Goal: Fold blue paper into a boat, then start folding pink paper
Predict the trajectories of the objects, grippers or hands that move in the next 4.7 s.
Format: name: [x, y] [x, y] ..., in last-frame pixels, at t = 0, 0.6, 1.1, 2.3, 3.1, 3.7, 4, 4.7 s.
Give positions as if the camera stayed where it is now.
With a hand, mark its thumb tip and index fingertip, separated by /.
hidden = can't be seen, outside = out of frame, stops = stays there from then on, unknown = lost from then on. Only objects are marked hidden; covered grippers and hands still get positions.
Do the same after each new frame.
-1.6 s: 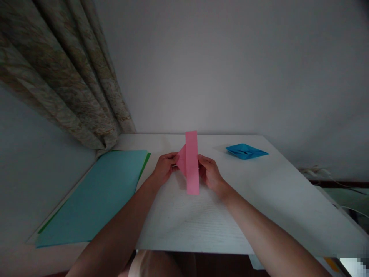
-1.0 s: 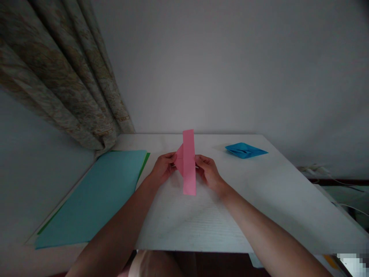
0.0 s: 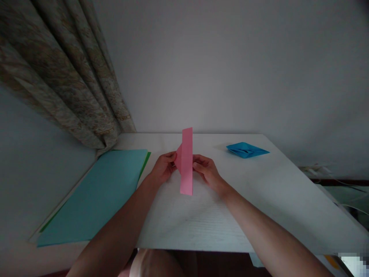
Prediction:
pink folded paper: [185, 161] [185, 161] [185, 161] [188, 169] [188, 170] [185, 172] [186, 169] [190, 173]
left hand: [180, 155]/[182, 153] [179, 155]/[181, 153] [180, 156]/[181, 154] [188, 162]/[191, 165] [185, 164]/[191, 167] [186, 169]/[191, 161] [182, 165]/[186, 153] [184, 171]/[190, 158]
right hand: [192, 164]/[188, 157] [192, 165]/[188, 156] [191, 166]/[187, 157] [192, 160]/[195, 165] [192, 162]/[197, 166] [186, 168]/[189, 163] [188, 171]/[190, 149] [195, 165]/[187, 154]

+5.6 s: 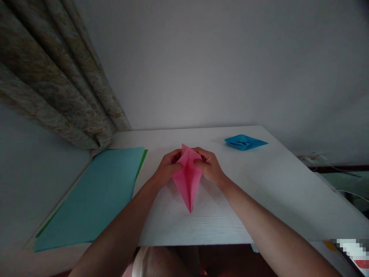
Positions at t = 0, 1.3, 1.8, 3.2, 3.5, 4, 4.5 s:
left hand: [184, 168]/[189, 154] [177, 166]/[188, 154] [174, 161]/[182, 151] [184, 156]/[183, 160] [183, 155]/[185, 155] [183, 158]/[190, 154] [181, 155]/[186, 151]
right hand: [193, 162]/[185, 156] [197, 164]/[186, 160] [198, 159]/[189, 154] [190, 164]/[182, 165] [187, 164]/[184, 166] [191, 158]/[189, 159] [191, 159]/[188, 150]

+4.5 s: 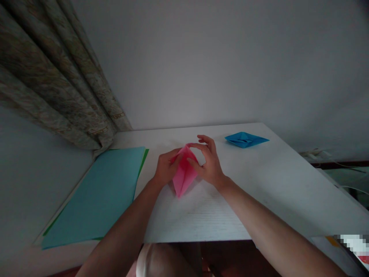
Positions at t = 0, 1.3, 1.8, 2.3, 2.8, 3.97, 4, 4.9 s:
pink folded paper: [184, 170] [191, 162] [195, 159] [195, 159] [193, 161] [192, 161] [191, 161] [181, 152]
left hand: [181, 153]/[187, 150] [182, 149]/[182, 151] [190, 162]/[190, 161] [188, 161]/[189, 161] [189, 163]/[191, 164] [187, 164]/[189, 159] [187, 163]/[189, 157] [176, 156]/[172, 139]
right hand: [191, 157]/[188, 148] [199, 157]/[200, 161] [198, 154]/[196, 157] [191, 160]/[195, 163] [198, 156]/[201, 163] [199, 154]/[200, 163] [199, 154]/[200, 163] [181, 171]/[184, 170]

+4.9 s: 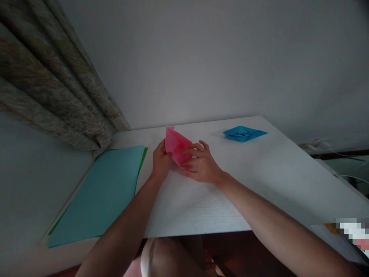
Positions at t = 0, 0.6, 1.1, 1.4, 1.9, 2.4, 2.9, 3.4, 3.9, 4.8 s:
pink folded paper: [179, 148] [191, 168] [193, 172] [194, 181] [194, 191] [192, 203] [186, 197] [186, 195] [187, 197] [186, 189]
left hand: [174, 152]/[170, 136] [180, 160]/[192, 151] [182, 169]/[194, 156] [183, 176]/[192, 164] [179, 188]/[194, 177] [174, 201]/[188, 189] [166, 189]/[179, 182] [167, 188]/[179, 181] [171, 199]/[187, 197] [178, 202]/[185, 195]
right hand: [180, 168]/[183, 166] [197, 158]/[186, 149] [196, 165]/[186, 157] [203, 175]/[189, 164] [201, 183]/[185, 175] [204, 202]/[185, 187] [196, 188]/[186, 177] [197, 180]/[190, 172] [195, 190]/[184, 181] [194, 191]/[185, 179]

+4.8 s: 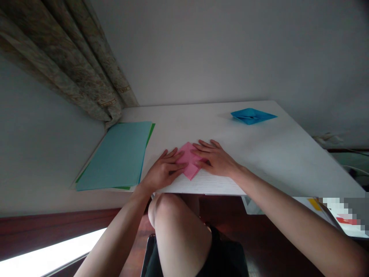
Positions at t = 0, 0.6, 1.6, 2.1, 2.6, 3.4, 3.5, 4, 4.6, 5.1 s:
pink folded paper: [190, 160] [189, 161] [188, 161] [189, 155] [202, 139] [190, 126] [188, 127] [189, 131] [195, 124] [193, 126]
left hand: [181, 169]/[188, 164] [176, 161]/[180, 152] [182, 167]/[185, 153] [177, 159]/[177, 148] [192, 137]/[192, 131] [186, 121]/[186, 123] [181, 119]/[182, 125] [179, 122]/[176, 132] [187, 122]/[183, 128] [176, 119]/[177, 127]
right hand: [196, 162]/[189, 152] [194, 169]/[186, 154] [188, 170]/[180, 153] [189, 160]/[190, 142] [208, 135]/[207, 127] [197, 128]/[200, 137] [194, 130]/[197, 140] [194, 133]/[193, 136] [209, 119]/[206, 126] [205, 122]/[203, 128]

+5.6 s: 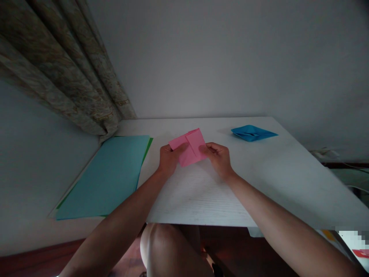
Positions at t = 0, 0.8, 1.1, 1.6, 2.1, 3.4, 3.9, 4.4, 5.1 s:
pink folded paper: [190, 148] [203, 150] [199, 153] [200, 164] [196, 163] stops
left hand: [188, 145]/[187, 147] [199, 154]/[194, 166] [196, 153]/[194, 158] [212, 181]/[205, 155] [213, 206]/[204, 173] [194, 167]/[197, 155] [194, 167]/[196, 154] [195, 167]/[196, 154] [200, 174]/[194, 154]
right hand: [200, 146]/[200, 150] [216, 137]/[217, 150] [209, 140]/[210, 151] [203, 150]/[201, 151] [198, 150]/[197, 150] [199, 162]/[210, 146] [196, 168]/[211, 146] [191, 180]/[207, 149] [204, 156]/[223, 143]

